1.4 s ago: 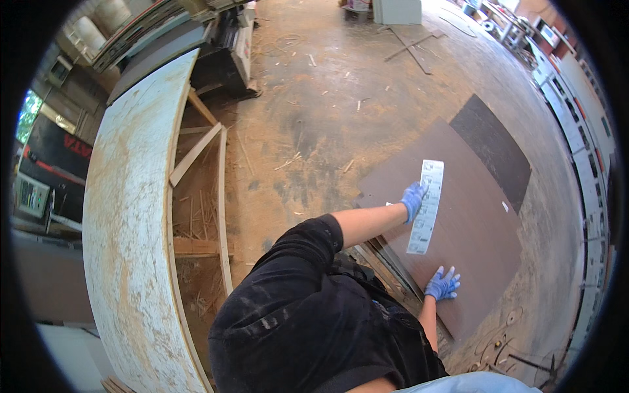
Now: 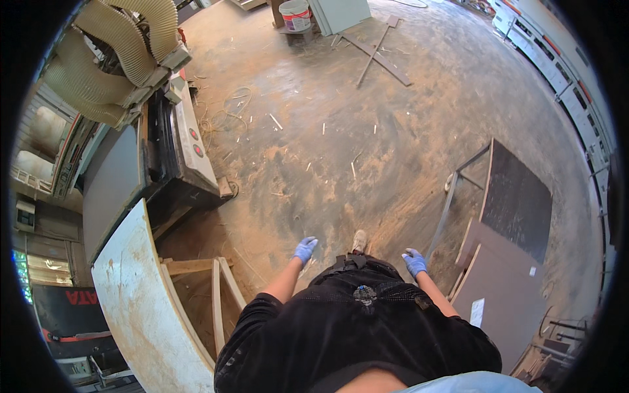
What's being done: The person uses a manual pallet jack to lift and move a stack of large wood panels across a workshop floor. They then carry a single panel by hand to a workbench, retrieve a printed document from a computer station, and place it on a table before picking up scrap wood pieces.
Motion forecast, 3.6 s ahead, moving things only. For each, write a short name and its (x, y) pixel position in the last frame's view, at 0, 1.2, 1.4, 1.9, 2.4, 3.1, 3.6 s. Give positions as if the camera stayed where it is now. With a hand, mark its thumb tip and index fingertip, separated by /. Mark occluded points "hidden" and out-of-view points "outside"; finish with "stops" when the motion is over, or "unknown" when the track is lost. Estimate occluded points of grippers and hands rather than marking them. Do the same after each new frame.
left hand: (317, 240)/(316, 237) (316, 81)/(314, 83) (314, 73)/(312, 77) (305, 60)/(303, 64) (325, 32)/(322, 34) (336, 48)/(330, 45) (340, 53)/(332, 50)
right hand: (403, 255)/(407, 250) (392, 117)/(396, 122) (388, 84)/(392, 88) (363, 46)/(367, 49) (376, 47)/(380, 52) (373, 54)/(381, 56) (381, 60)/(386, 62)

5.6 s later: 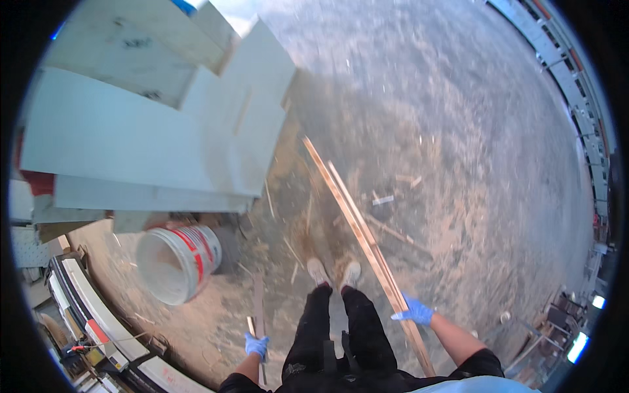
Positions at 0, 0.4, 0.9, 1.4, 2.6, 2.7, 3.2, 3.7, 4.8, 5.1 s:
long brown panel offcuts: (371, 251) (414, 208) (433, 33) outside outside outside outside outside outside outside
short narrow wood strips: (258, 326) (269, 182) (278, 108) outside outside outside (157, 16) (174, 5) outside outside
left hand: (270, 336)/(251, 331) (280, 216)/(257, 209) (295, 145)/(268, 155) (276, 0)/(258, 9) outside/(213, 10) (203, 4)/(201, 15) (166, 23)/(160, 35) (182, 14)/(178, 23) outside outside
right hand: (390, 319)/(391, 292) (439, 264)/(425, 269) (469, 71)/(454, 87) outside outside outside outside outside outside outside

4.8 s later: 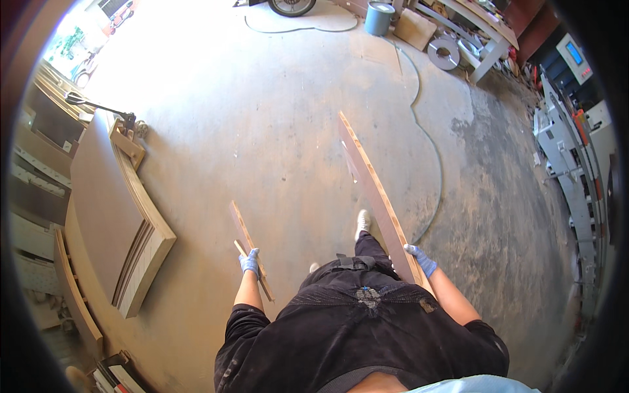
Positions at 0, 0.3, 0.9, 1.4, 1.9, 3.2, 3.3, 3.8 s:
long brown panel offcuts: (380, 201) (379, 135) (287, 60) (227, 32) (182, 36) (140, 38) (138, 41) (131, 43)
short narrow wood strips: (251, 251) (274, 228) (227, 176) (191, 106) (181, 115) (132, 78) (125, 73) (124, 79)
left hand: (257, 249)/(248, 251) (277, 225)/(271, 232) (234, 168)/(230, 185) (199, 101)/(193, 117) (187, 107)/(184, 123) (133, 75)/(131, 83) (126, 70)/(123, 77) (127, 74)/(126, 79)
right hand: (406, 243)/(392, 253) (412, 168)/(397, 182) (318, 66)/(312, 82) (249, 26)/(249, 39) (200, 22)/(201, 32) (148, 30)/(148, 35) (147, 33)/(146, 37) (138, 37)/(139, 39)

